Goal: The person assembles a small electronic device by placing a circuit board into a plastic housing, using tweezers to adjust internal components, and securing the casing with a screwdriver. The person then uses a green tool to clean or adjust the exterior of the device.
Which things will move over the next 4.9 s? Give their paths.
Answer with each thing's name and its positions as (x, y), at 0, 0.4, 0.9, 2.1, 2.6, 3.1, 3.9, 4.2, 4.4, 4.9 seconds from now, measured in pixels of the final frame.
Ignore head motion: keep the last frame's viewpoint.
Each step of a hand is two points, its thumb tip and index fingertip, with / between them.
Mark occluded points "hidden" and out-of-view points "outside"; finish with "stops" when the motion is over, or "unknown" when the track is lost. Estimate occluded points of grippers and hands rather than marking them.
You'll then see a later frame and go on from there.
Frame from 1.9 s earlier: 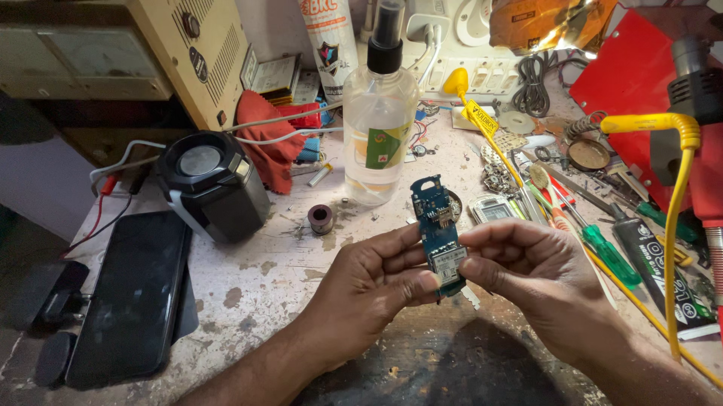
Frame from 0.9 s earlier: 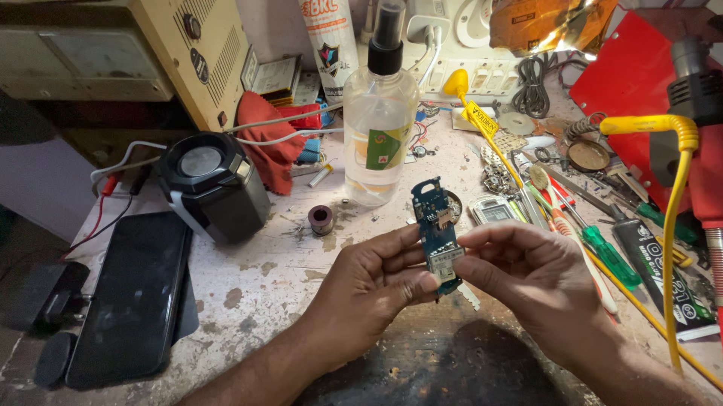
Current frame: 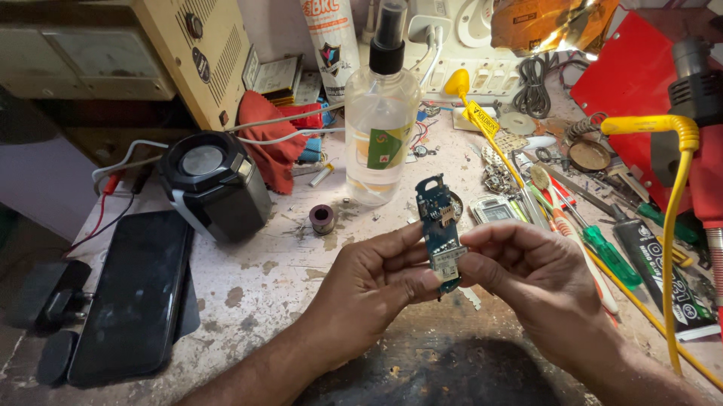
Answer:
left hand: (434, 281)/(443, 230) (433, 279)/(442, 225) (431, 280)/(442, 230) (440, 278)/(451, 242) (437, 276)/(451, 244) (434, 276)/(449, 250) (435, 276)/(448, 255) (436, 278)/(448, 252) (433, 280)/(448, 256) (432, 273)/(425, 245)
right hand: (466, 267)/(464, 245) (466, 265)/(464, 243) (467, 263)/(463, 243) (462, 264)/(464, 250) (459, 266)/(461, 256) (456, 267)/(460, 258) (458, 267)/(460, 259) (455, 271)/(460, 264) (456, 270)/(463, 263) (460, 270)/(460, 258)

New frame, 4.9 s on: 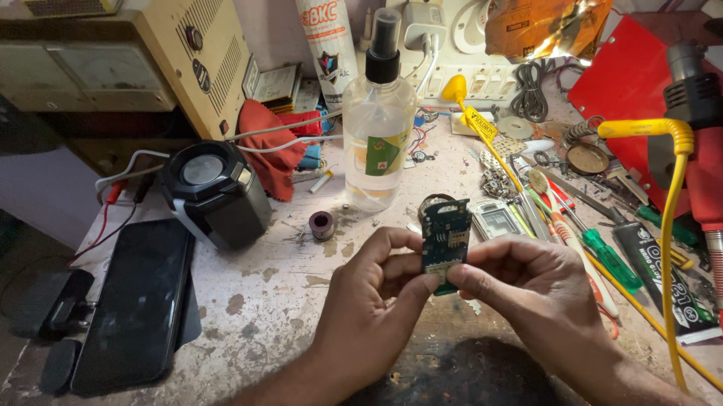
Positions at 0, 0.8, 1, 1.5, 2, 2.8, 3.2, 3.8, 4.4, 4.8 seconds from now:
left hand: (434, 280)/(427, 252) (437, 270)/(431, 261) (433, 265)/(430, 245) (434, 275)/(433, 275) (432, 267)/(437, 275) (425, 252)/(433, 280) (433, 277)/(434, 290) (442, 292)/(424, 301) (436, 276)/(432, 288) (433, 266)/(422, 295)
right hand: (462, 276)/(462, 265) (458, 273)/(455, 276) (460, 262)/(454, 270) (455, 270)/(445, 275) (452, 272)/(444, 272) (460, 256)/(449, 269) (449, 290)/(444, 288) (456, 280)/(441, 282) (458, 286)/(445, 290) (459, 274)/(442, 282)

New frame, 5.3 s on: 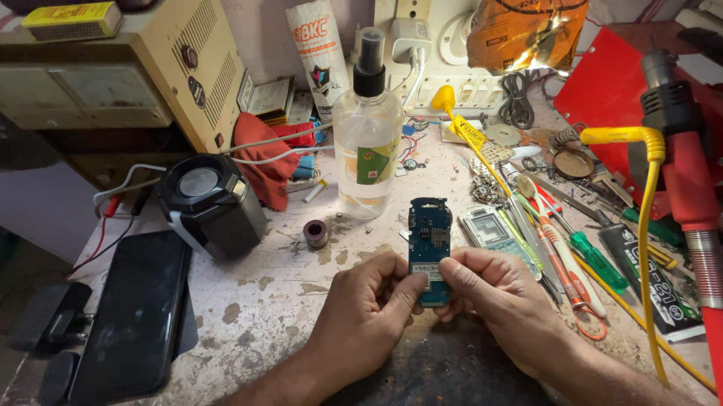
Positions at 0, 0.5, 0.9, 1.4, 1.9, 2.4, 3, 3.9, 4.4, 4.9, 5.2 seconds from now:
blue circuit board: (429, 250) (438, 241) (458, 239) (505, 239) (494, 230) (471, 245) (470, 235) (424, 269) (426, 277) (414, 281) (415, 281)
white phone front housing with keypad: (493, 233) (493, 233) (493, 233) (491, 244) (486, 236) (410, 266) (408, 262) (416, 268) (419, 276) (410, 278) (410, 278)
left hand: (420, 282)/(409, 296) (428, 290)/(417, 298) (436, 303)/(432, 281) (422, 289)/(420, 271) (424, 289)/(415, 247) (407, 267)/(387, 204) (399, 265)/(380, 196) (417, 297)/(406, 216) (398, 267)/(413, 240) (404, 271)/(420, 249) (400, 267)/(415, 249)
right hand: (446, 265)/(434, 283) (455, 270)/(444, 250) (443, 281)/(442, 248) (495, 274)/(519, 239) (497, 263)/(515, 215) (491, 264)/(458, 243) (486, 260)/(475, 198) (438, 314)/(441, 255) (436, 317)/(438, 261) (436, 319)/(434, 266) (436, 313)/(429, 266)

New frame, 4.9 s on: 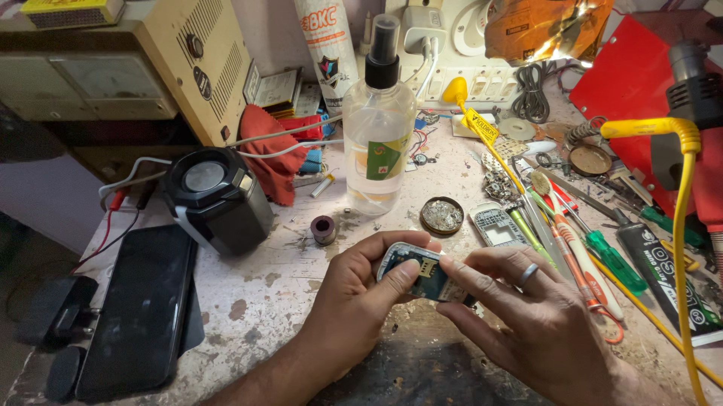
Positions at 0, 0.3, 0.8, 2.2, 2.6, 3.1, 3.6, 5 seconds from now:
blue circuit board: (425, 276) (425, 276) (434, 273) (443, 279) (436, 290) (430, 302) (429, 306) (400, 299)
white phone front housing with keypad: (421, 274) (422, 274) (432, 270) (439, 281) (434, 293) (428, 306) (427, 310) (399, 302)
left hand: (414, 267)/(430, 244) (410, 262)/(426, 244) (415, 259)/(429, 239) (453, 309)/(442, 286) (448, 304)/(449, 253) (446, 301)/(453, 267) (449, 304)/(451, 270) (417, 284)/(419, 258)
right hand: (447, 316)/(446, 261) (447, 309)/(441, 261) (462, 274)/(450, 256) (452, 290)/(461, 230) (484, 261)/(483, 241) (478, 272)/(475, 257) (474, 272)/(473, 253) (547, 232)/(545, 220)

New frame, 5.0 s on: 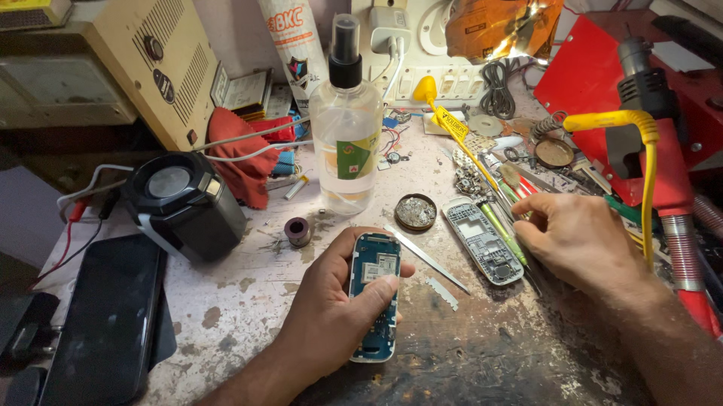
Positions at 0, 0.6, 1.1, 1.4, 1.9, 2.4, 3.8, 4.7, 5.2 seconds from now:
blue circuit board: (375, 297) (386, 299) (386, 306) (385, 306) (386, 307) (381, 318) (379, 332) (371, 329) (379, 325)
white phone front housing with keypad: (374, 300) (385, 302) (386, 309) (385, 309) (387, 310) (381, 321) (379, 335) (371, 332) (379, 328)
metal tweezers: (500, 201) (505, 209) (506, 187) (509, 195) (511, 251) (528, 266) (502, 290) (544, 233) (511, 281)
slim light-green screwdriver: (503, 231) (503, 231) (492, 225) (470, 225) stops
left hand: (391, 281)/(393, 255) (403, 285)/(401, 256) (405, 289)/(402, 259) (402, 292)/(400, 254) (406, 286)/(403, 255) (404, 298)/(404, 265) (395, 279)/(398, 273) (398, 275)/(404, 278) (402, 290)/(408, 270)
right hand: (518, 224)/(516, 213) (502, 232)/(507, 231) (528, 197)/(525, 180) (529, 213)/(507, 177) (486, 238)/(482, 209) (463, 284)/(470, 259) (441, 295)/(458, 279) (487, 244)/(495, 224) (450, 293)/(451, 270)

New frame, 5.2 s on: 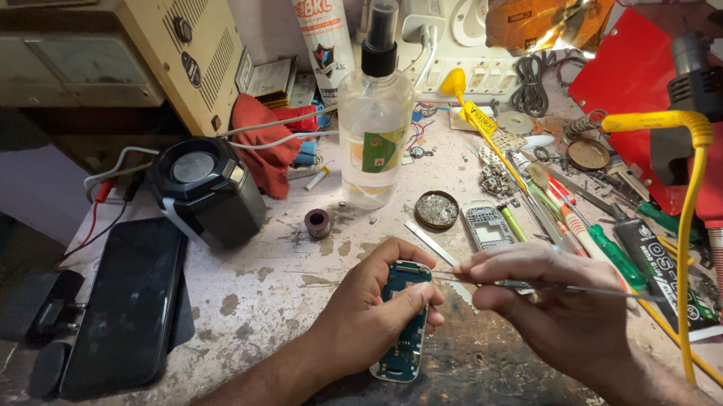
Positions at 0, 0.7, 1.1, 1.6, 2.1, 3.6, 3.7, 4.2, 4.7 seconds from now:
blue circuit board: (402, 321) (402, 323) (402, 321) (402, 320) (400, 321) (397, 309) (394, 309) (393, 300) (392, 301)
white phone front housing with keypad: (402, 325) (402, 326) (402, 325) (402, 324) (400, 324) (396, 312) (394, 313) (393, 304) (393, 305)
grey phone back frame: (489, 229) (489, 229) (489, 229) (489, 229) (489, 229) (489, 229) (489, 229) (492, 247) (466, 228)
metal tweezers: (548, 286) (527, 290) (525, 296) (525, 305) (522, 305) (540, 213) (536, 209) (530, 212) hidden
left hand: (428, 288)/(434, 268) (429, 291)/(435, 271) (427, 289)/(433, 270) (427, 288)/(433, 269) (427, 289)/(431, 270) (418, 274)/(419, 249) (416, 278)/(417, 243) (415, 263)/(403, 240) (400, 253)/(421, 246)
right hand: (480, 295)/(482, 271) (467, 295)/(468, 276) (464, 304)/(468, 280) (463, 309)/(469, 285) (461, 307)/(464, 285) (525, 234)/(548, 211) (525, 233)/(553, 217) (479, 288)/(511, 255) (482, 272)/(509, 199)

